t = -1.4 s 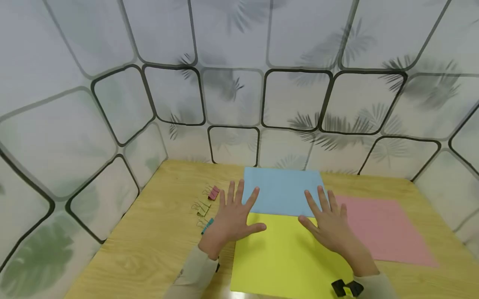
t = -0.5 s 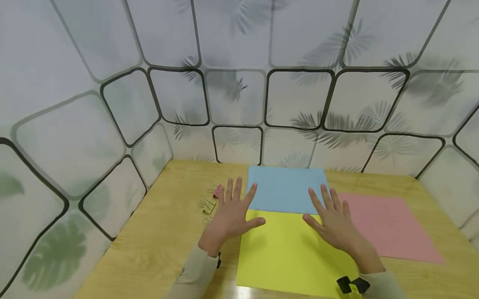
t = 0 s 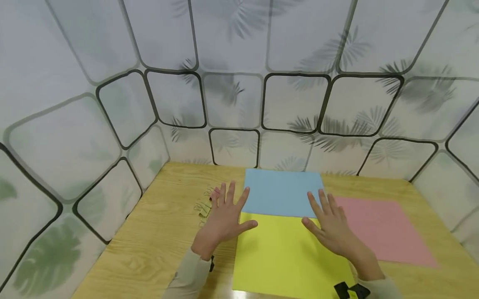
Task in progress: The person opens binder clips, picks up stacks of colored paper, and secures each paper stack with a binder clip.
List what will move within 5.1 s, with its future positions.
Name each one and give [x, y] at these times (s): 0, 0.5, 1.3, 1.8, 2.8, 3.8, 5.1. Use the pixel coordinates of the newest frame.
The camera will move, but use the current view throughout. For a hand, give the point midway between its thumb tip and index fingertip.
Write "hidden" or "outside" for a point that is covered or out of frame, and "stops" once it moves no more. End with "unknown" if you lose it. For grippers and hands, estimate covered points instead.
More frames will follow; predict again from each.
right hand: [305, 206] [302, 211] [307, 232] [303, 243] [304, 255] stops

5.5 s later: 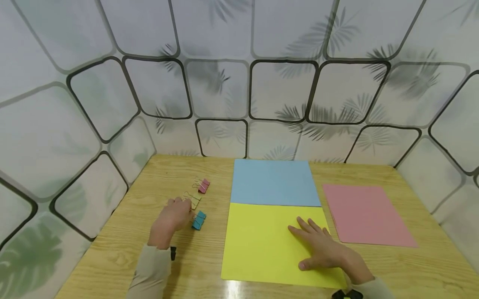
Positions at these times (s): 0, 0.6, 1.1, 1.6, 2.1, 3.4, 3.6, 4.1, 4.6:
blue binder clip: [199, 221] [192, 221] [187, 217] [186, 187] [183, 170] [188, 168] [188, 168] [182, 168] [185, 170]
left hand: [193, 214] [188, 212] [183, 208] [175, 186] [173, 178] [186, 175] stops

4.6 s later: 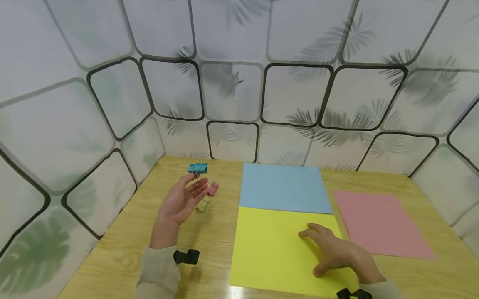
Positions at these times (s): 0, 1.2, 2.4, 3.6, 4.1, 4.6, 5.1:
blue binder clip: [198, 169] [202, 172] [213, 176] stops
left hand: [197, 175] [200, 176] [210, 179] stops
right hand: [305, 254] [305, 254] [305, 250] [323, 222] [324, 223] [324, 223] [325, 218]

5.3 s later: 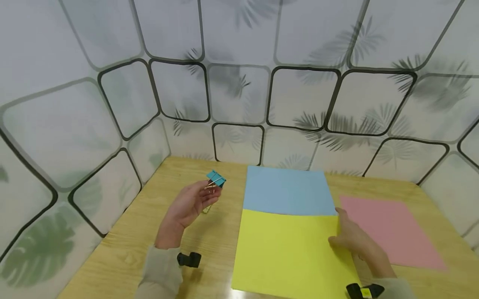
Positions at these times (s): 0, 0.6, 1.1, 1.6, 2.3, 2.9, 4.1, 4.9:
blue binder clip: [216, 179] [215, 180] [213, 178] [214, 177] [213, 177] [211, 175] [219, 178] [229, 186]
yellow paper stack: [293, 251] [295, 252] [299, 250] [295, 248] [299, 235] [303, 211] [309, 201] [308, 205]
left hand: [213, 181] [214, 181] [212, 180] [214, 180] [213, 179] [212, 178] [216, 180] [222, 188]
right hand: [334, 221] [340, 230] [338, 218] [335, 217] [341, 206] [354, 192] [359, 183] [356, 185]

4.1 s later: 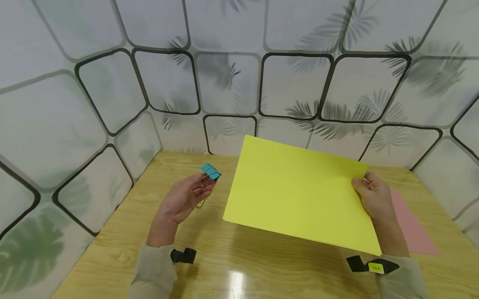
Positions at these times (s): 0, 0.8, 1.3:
blue binder clip: [210, 173] [220, 180] [222, 183]
left hand: [207, 175] [214, 182] [215, 185]

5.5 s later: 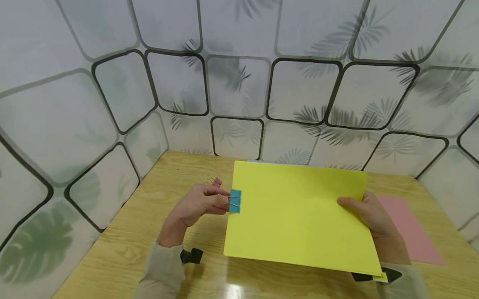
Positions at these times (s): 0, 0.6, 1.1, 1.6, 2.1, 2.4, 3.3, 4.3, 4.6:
blue binder clip: [234, 201] [234, 200] [234, 196] [234, 194] [232, 193] stops
left hand: [229, 198] [229, 197] [227, 190] [228, 188] [226, 187] [225, 186] stops

